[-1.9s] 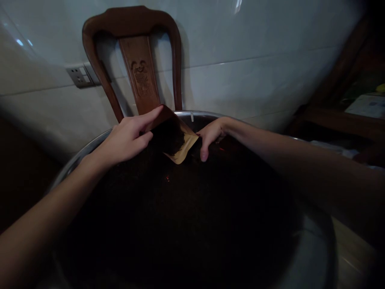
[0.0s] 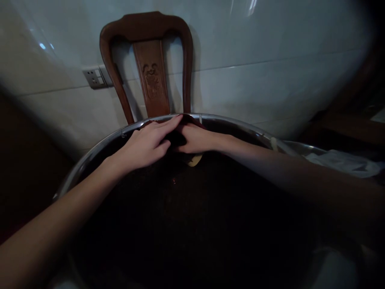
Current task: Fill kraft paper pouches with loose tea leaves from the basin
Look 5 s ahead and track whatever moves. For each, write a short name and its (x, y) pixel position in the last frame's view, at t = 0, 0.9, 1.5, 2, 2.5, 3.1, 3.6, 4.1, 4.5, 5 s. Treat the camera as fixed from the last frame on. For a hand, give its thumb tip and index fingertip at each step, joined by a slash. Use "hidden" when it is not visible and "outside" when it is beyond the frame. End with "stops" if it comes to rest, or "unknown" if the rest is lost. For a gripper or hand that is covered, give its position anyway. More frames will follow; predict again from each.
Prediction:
right hand: (174, 148)/(162, 131) (179, 158)/(178, 157) (184, 154)/(179, 152) (185, 154)/(181, 153) (175, 155)/(177, 155) (176, 151)/(176, 149) (178, 211)/(190, 213) (125, 279)/(127, 257) outside/(152, 262) (183, 285)/(171, 270)

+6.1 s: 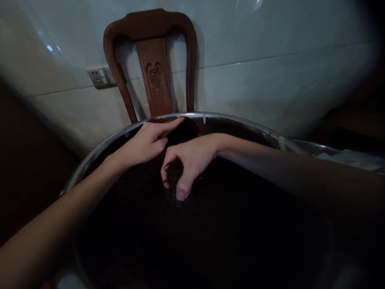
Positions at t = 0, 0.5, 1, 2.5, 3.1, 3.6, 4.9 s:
dark red kraft paper pouch: (182, 133) (180, 143) (180, 140) (177, 136) (177, 139) (165, 128) (174, 116)
handful of dark tea leaves: (174, 173) (184, 138) (178, 138) hidden hidden hidden hidden
left hand: (165, 140)/(187, 118) (167, 140)/(192, 123) (164, 138)/(188, 116) (162, 138)/(187, 114) (161, 138)/(189, 116) (149, 117)/(157, 114) (163, 128)/(159, 127)
right hand: (180, 201)/(169, 193) (182, 157)/(177, 152) (178, 146)/(171, 138) (193, 162)/(185, 163) (186, 152)/(178, 151) (179, 146)/(181, 139) (187, 96)/(184, 102)

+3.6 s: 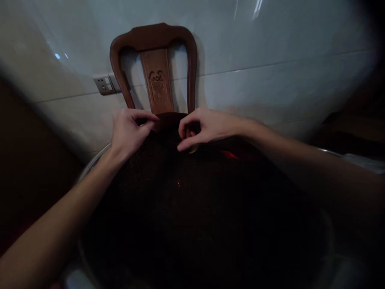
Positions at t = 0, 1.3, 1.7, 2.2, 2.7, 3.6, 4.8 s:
dark red kraft paper pouch: (168, 132) (177, 121) (166, 114) (168, 113) (168, 114) (169, 120) (171, 131)
left hand: (153, 122)/(161, 120) (166, 133)/(162, 131) (150, 112)/(144, 112) (150, 115)/(145, 115) (145, 114)/(138, 115) (150, 119)/(146, 121) (160, 131)/(159, 129)
right hand: (181, 149)/(183, 143) (189, 103)/(186, 108) (183, 122)/(186, 118) (190, 110)/(191, 110) (196, 109)/(194, 107) (192, 119)/(190, 120) (187, 127)/(181, 128)

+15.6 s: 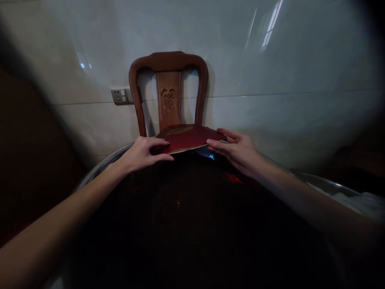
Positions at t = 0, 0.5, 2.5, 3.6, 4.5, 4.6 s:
dark red kraft paper pouch: (186, 139) (188, 136) (196, 150) (185, 140) (181, 136) (181, 135)
left hand: (172, 157)/(171, 144) (169, 146)/(171, 145) (190, 179)/(205, 160) (164, 146)/(174, 129) (160, 145)/(165, 136) (160, 144)/(165, 134)

